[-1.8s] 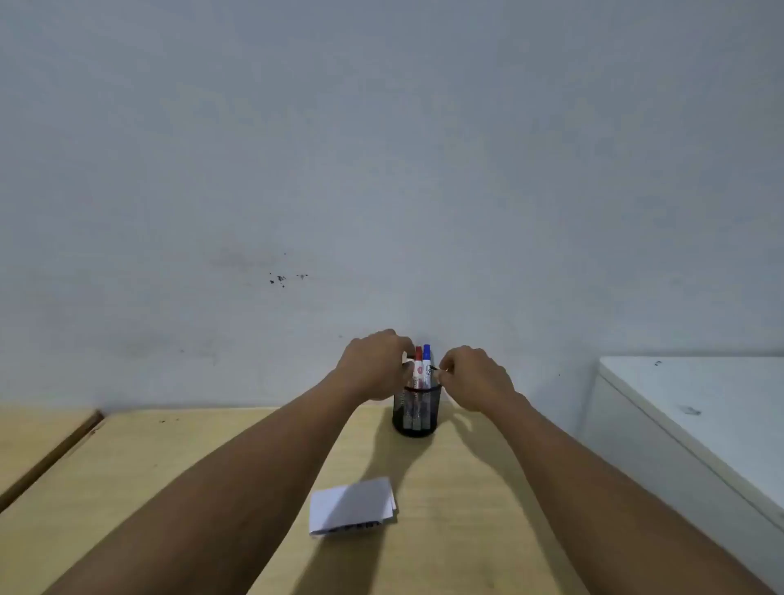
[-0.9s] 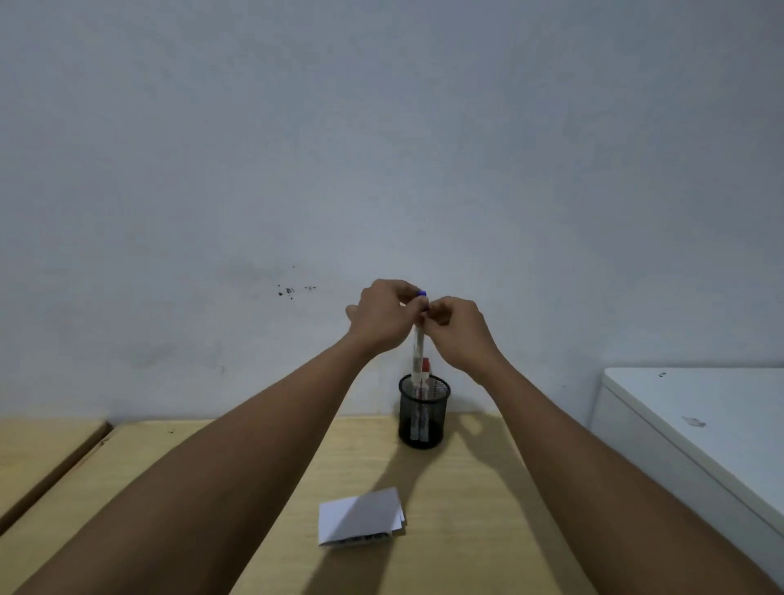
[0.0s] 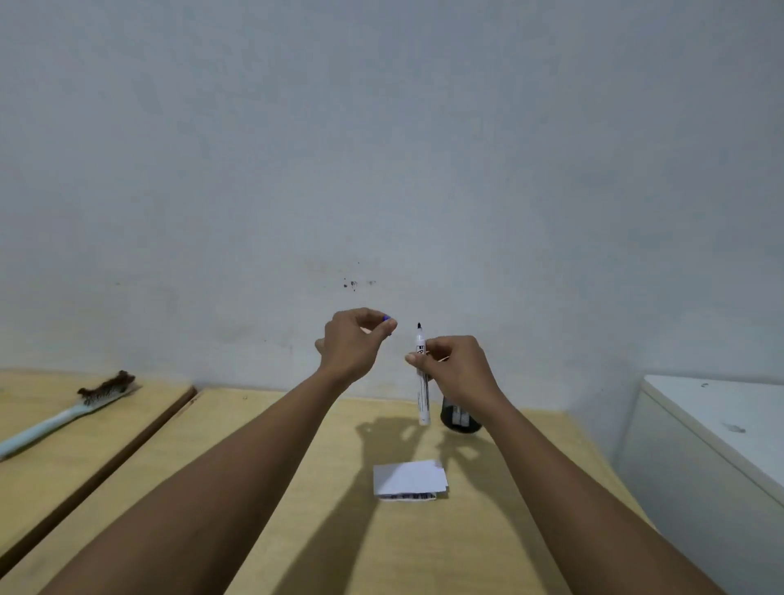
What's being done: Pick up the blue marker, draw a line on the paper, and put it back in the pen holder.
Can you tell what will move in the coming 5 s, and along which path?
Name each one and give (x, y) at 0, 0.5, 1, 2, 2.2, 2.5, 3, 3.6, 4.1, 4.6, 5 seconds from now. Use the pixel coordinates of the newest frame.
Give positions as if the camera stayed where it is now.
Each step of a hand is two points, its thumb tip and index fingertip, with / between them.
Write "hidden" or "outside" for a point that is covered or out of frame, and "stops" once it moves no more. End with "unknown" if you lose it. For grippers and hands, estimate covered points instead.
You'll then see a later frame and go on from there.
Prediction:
blue marker: (423, 378) (413, 420) (413, 413) (405, 434) (405, 434) (407, 435) (432, 398) (456, 384) (458, 359) (489, 353) (484, 369)
blue marker cap: (386, 319) (362, 442) (361, 447) (361, 447) (361, 447) (361, 447) (362, 444) (412, 401) (433, 354) (495, 327) (484, 348)
left hand: (397, 316)/(392, 324) (366, 440)/(362, 444) (377, 472)/(362, 462) (377, 491)/(368, 480) (377, 491)/(367, 480) (377, 492)/(366, 481) (367, 438)/(359, 432) (407, 406)/(409, 398) (436, 354)/(436, 347) (471, 354)/(471, 341) (467, 360)/(472, 355)
right hand: (406, 356)/(414, 357) (426, 411)/(415, 395) (389, 425)/(390, 434) (383, 447)/(385, 455) (383, 450)/(386, 459) (385, 448)/(389, 461) (410, 403)/(405, 416) (430, 385)/(423, 397) (451, 370)/(464, 356) (486, 350)/(501, 320) (480, 370)/(482, 339)

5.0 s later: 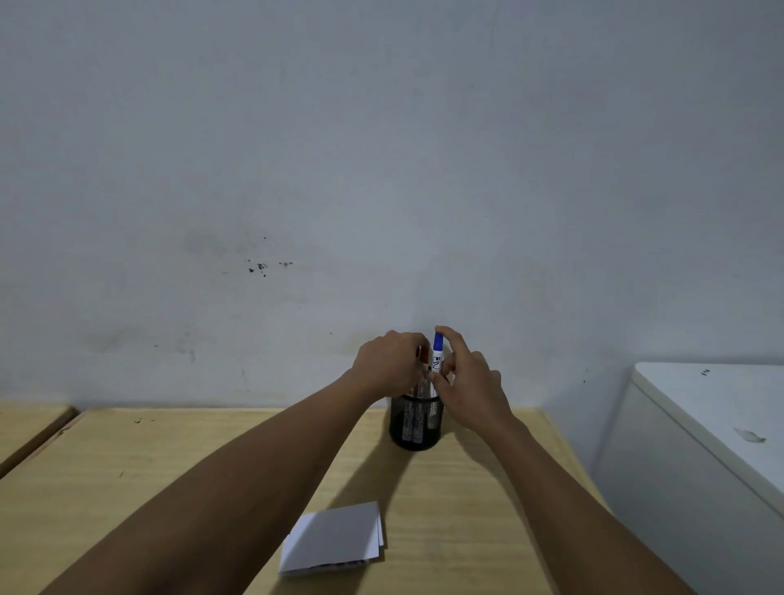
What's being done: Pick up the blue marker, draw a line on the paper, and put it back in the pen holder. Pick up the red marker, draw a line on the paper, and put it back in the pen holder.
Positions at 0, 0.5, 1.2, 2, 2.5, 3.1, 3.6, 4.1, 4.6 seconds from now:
blue marker: (436, 372) (417, 388) stops
red marker: (421, 390) (400, 388) (346, 384) (336, 458) (358, 471) (330, 481) (324, 484) (351, 451) (382, 440)
blue marker cap: (439, 341) (425, 354) stops
red marker cap: (424, 353) (386, 358) (293, 368) (280, 426) (273, 485) (264, 496) (264, 496) (264, 496) (278, 471)
left hand: (418, 356)/(425, 349) (418, 343)/(416, 332) (288, 359)/(298, 362) (277, 406)/(280, 424) (280, 482)/(273, 448) (286, 549)/(279, 535) (287, 552)/(280, 537) (286, 542)/(270, 525) (284, 459)/(284, 461)
right hand: (434, 369)/(436, 328) (437, 342)/(434, 326) (325, 364)/(323, 371) (314, 456)/(312, 428) (331, 470)/(335, 463) (304, 486)/(308, 509) (300, 493)/(305, 512) (328, 442)/(329, 459) (354, 424)/(351, 437)

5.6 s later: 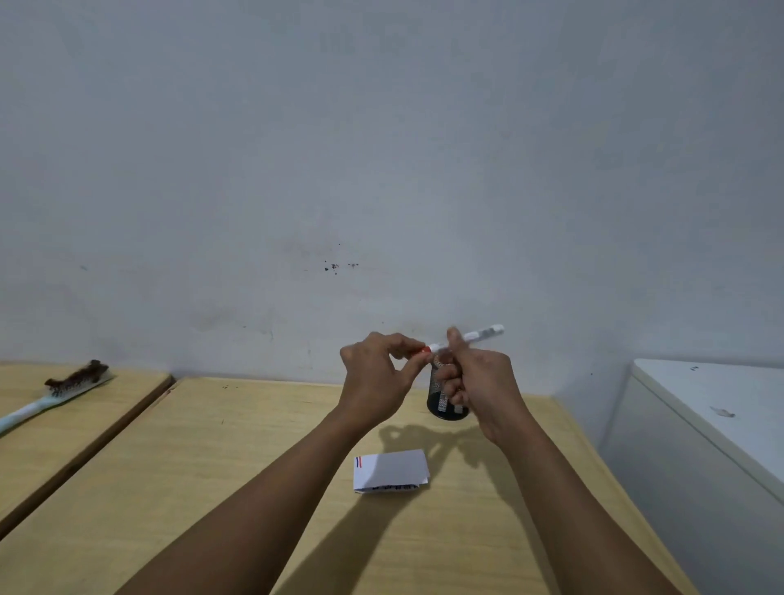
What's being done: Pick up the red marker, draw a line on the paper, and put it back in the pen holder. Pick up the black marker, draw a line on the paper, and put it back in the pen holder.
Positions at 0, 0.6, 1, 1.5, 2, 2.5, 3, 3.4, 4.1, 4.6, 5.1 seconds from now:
red marker: (464, 339) (481, 323) (473, 349) (459, 364) stops
black marker: (449, 366) (449, 366) (449, 366) (443, 344) (437, 303) (415, 362) (435, 407) (429, 410) (398, 427) (396, 430) (402, 425)
red marker cap: (426, 352) (490, 298) (474, 328) (464, 342) stops
black marker cap: (454, 341) (454, 341) (454, 341) (439, 320) (391, 292) (364, 349) (342, 424) (339, 435) stops
left hand: (432, 348)/(427, 347) (456, 316)/(446, 305) (455, 341)/(448, 334) (443, 321)/(441, 311) (390, 283)/(393, 286) (365, 338)/(370, 346) (345, 417)/(345, 411) (342, 434)/(334, 412) (360, 472)/(353, 465) stops
right hand: (450, 329)/(439, 359) (480, 319)/(492, 287) (469, 344)/(472, 319) (472, 333)/(474, 312) (430, 299)/(433, 290) (383, 358)/(384, 348) (405, 411)/(408, 398) (401, 408)/(400, 417) (370, 434)/(374, 451) stops

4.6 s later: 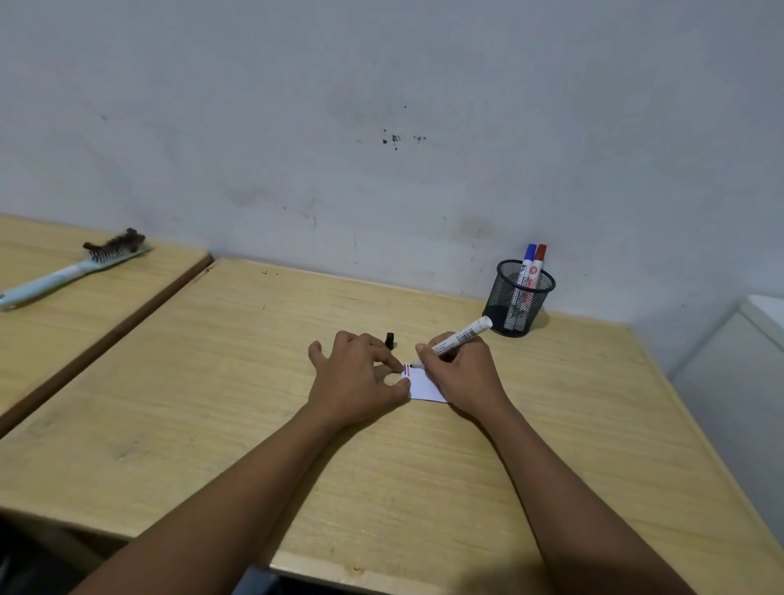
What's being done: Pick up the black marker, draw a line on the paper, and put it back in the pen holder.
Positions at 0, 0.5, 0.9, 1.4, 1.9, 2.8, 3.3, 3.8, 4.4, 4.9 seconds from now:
black marker: (453, 341) (462, 337) (502, 296) (566, 265) (608, 252) (636, 210) (614, 215) (606, 215) (607, 190) (570, 232)
black marker cap: (390, 340) (390, 340) (389, 337) (455, 269) (507, 260) (528, 227) (515, 243) (511, 235) (579, 170) (569, 210)
left hand: (409, 379)/(399, 368) (411, 380)/(399, 371) (404, 331)/(390, 319) (452, 276)/(452, 269) (505, 265)/(507, 254) (538, 231)/(539, 227) (524, 244)/(529, 240) (518, 233)/(522, 231) (570, 193)/(570, 153) (543, 294)/(524, 242)
right hand: (421, 344)/(422, 357) (425, 343)/(428, 358) (458, 290)/(456, 302) (511, 249)/(501, 261) (537, 238)/(524, 262) (565, 194)/(549, 230) (541, 207)/(533, 243) (538, 203)/(523, 238) (578, 197)/(585, 185) (556, 238)/(572, 192)

